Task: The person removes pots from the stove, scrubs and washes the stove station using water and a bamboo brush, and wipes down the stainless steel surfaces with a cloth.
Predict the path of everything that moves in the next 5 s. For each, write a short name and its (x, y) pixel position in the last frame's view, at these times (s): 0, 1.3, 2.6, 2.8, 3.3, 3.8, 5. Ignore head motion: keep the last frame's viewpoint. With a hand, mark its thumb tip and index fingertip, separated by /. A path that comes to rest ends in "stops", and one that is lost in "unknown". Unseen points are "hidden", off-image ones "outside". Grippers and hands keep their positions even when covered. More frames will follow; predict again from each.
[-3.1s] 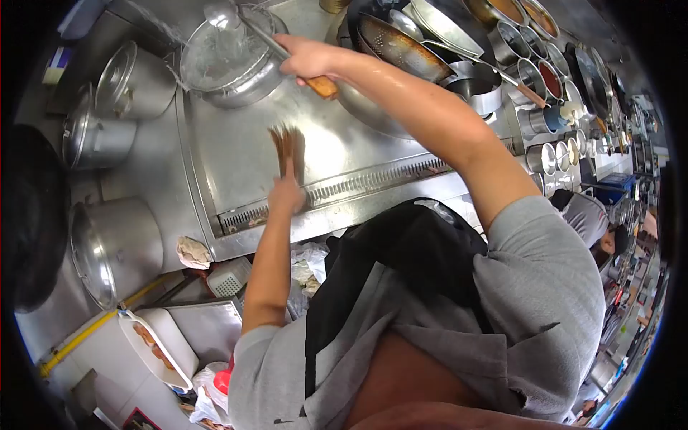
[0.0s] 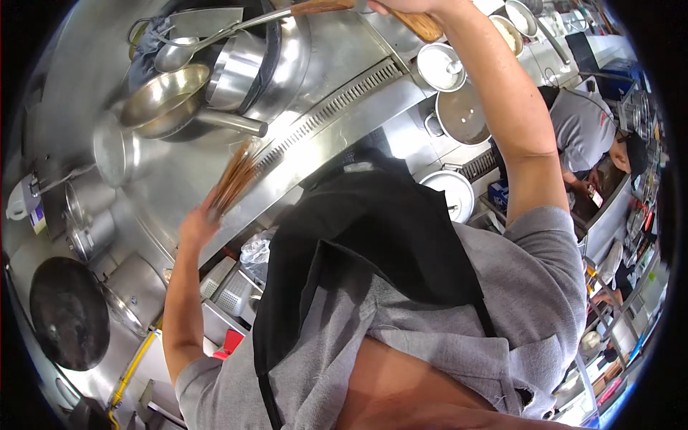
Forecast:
bamboo wok brush: hidden (185, 228) (280, 145) (307, 98) (280, 139) (272, 153) (202, 203)
long steel ladle with wooden handle: hidden (109, 201) (170, 164) (308, 167) (396, 214) (368, 214) (276, 200)

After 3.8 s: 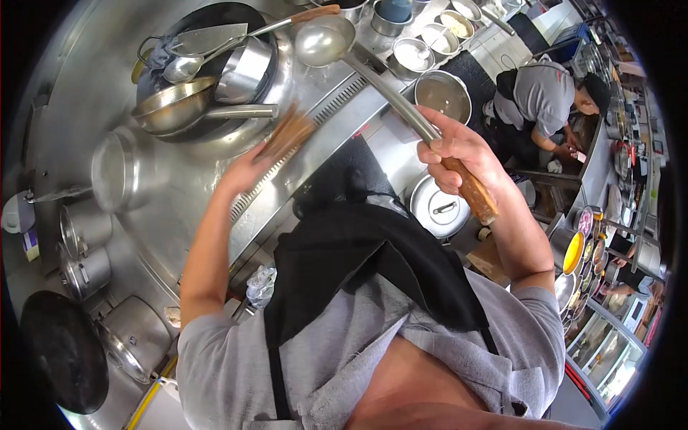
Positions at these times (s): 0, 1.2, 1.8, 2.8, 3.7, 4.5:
bamboo wok brush: (283, 138) (225, 195) (182, 263) (164, 254) (151, 236) (196, 247)
long steel ladle with wooden handle: (396, 102) (299, 172) (149, 177) (116, 171) (121, 220) (122, 186)
left hand: (270, 160)/(262, 141) (207, 230)/(203, 212) (177, 286)/(168, 274) (160, 278)/(153, 268) (148, 250)/(152, 255) (194, 259)/(194, 258)
right hand: (437, 148)/(411, 116) (355, 225)/(331, 190) (175, 207)/(148, 190) (123, 200)/(113, 184) (114, 248)/(112, 229) (124, 213)/(120, 201)

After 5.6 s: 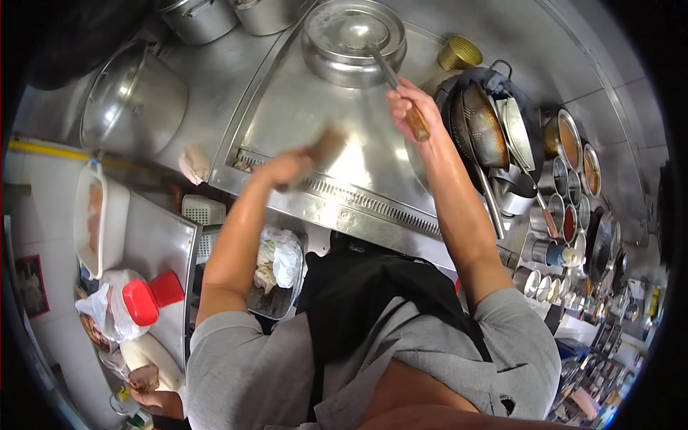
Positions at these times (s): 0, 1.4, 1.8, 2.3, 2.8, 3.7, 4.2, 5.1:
bamboo wok brush: (318, 153) (504, 115) (514, 152) (513, 159) stops
long steel ladle with wooden handle: (387, 73) (518, 181) (525, 194) stops
left hand: (309, 159)/(306, 151) (540, 119)/(526, 115) (541, 155)/(535, 138) (281, 170)/(262, 150) (267, 171)/(253, 159) (236, 169)/(232, 169) (241, 182)/(235, 180) (268, 161)/(263, 161)
right hand: (400, 89)/(394, 78) (520, 231)/(532, 203) (536, 237)/(539, 216) (486, 288)/(485, 283) (459, 270)/(459, 263) (455, 265)/(455, 255) (455, 251)/(454, 241) (456, 268)/(456, 258)

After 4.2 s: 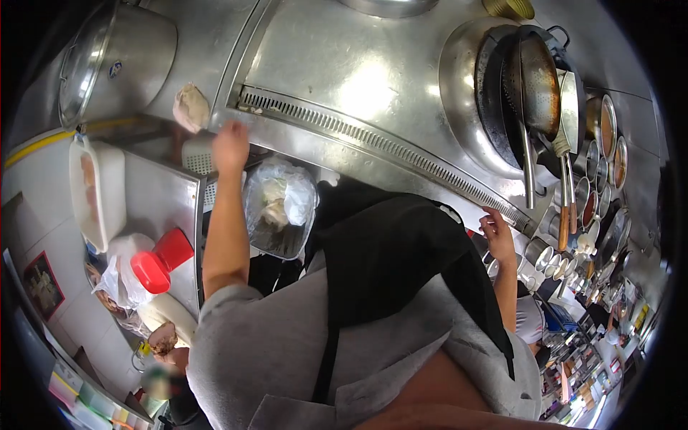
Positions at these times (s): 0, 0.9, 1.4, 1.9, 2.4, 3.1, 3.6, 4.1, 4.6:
left hand: (246, 129)/(239, 127) (277, 97)/(272, 97) (279, 97)/(275, 98) (281, 96)/(278, 96) (250, 148)/(249, 142) (282, 96)/(274, 95) (285, 97)/(279, 95) (252, 154)/(244, 151) (255, 93)/(254, 92)
right hand: (484, 223)/(484, 210) (481, 239)/(483, 228) (482, 236)/(483, 224) (477, 217)/(477, 204) (478, 216)/(478, 202) (475, 225)/(476, 211) (475, 215)/(475, 200) (470, 206)/(470, 192) (460, 208)/(460, 194)

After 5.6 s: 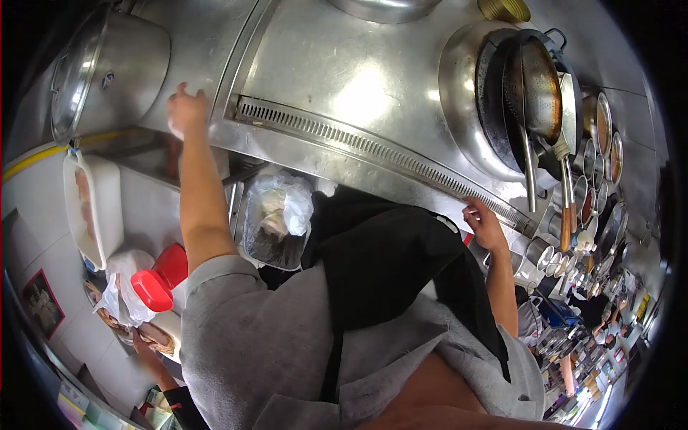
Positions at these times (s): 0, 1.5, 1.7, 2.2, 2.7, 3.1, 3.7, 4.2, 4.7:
crumpled beige cloth: (181, 120) (242, 141) (269, 138) (272, 134) (266, 141) stops
left hand: (201, 92)/(188, 88) (234, 135)/(240, 121) (273, 141)/(274, 129) (279, 126)/(283, 111) (246, 111)/(245, 108) (246, 112)/(246, 107) (246, 106)/(245, 105) (250, 104)/(246, 104) (252, 102)/(246, 103)
right hand: (467, 215)/(465, 201) outside outside outside (283, 55)/(278, 58) (339, 86)/(323, 82) (355, 109)/(342, 103) (359, 107)/(347, 101) (360, 111)/(348, 106)

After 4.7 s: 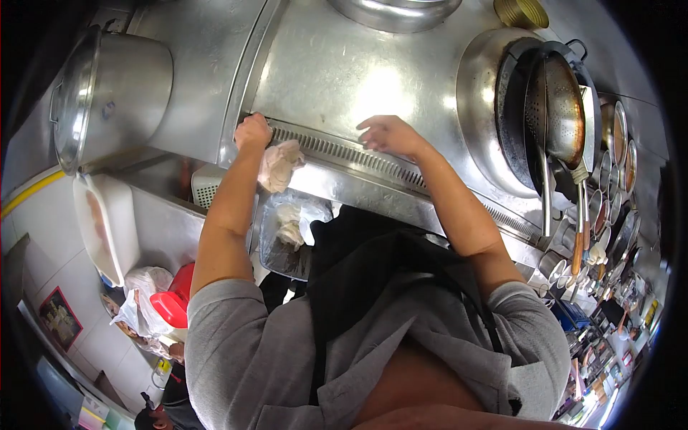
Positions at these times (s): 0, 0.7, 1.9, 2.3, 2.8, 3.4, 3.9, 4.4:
crumpled beige cloth: (279, 166) (279, 166) (312, 118) (349, 34) (355, 41) outside (381, 81) (469, 181)
left hand: (262, 123)/(256, 123) (245, 156)/(245, 152) (314, 115)/(307, 96) (350, 19)/(344, 10) (369, 17)/(361, 18) outside (376, 58)/(372, 56) (474, 200)/(474, 166)
right hand: (376, 136)/(363, 129) (357, 135)/(343, 130) outside outside (392, 13)/(379, 18) (348, 1)/(342, 2) (366, 96)/(371, 90) (460, 224)/(469, 196)

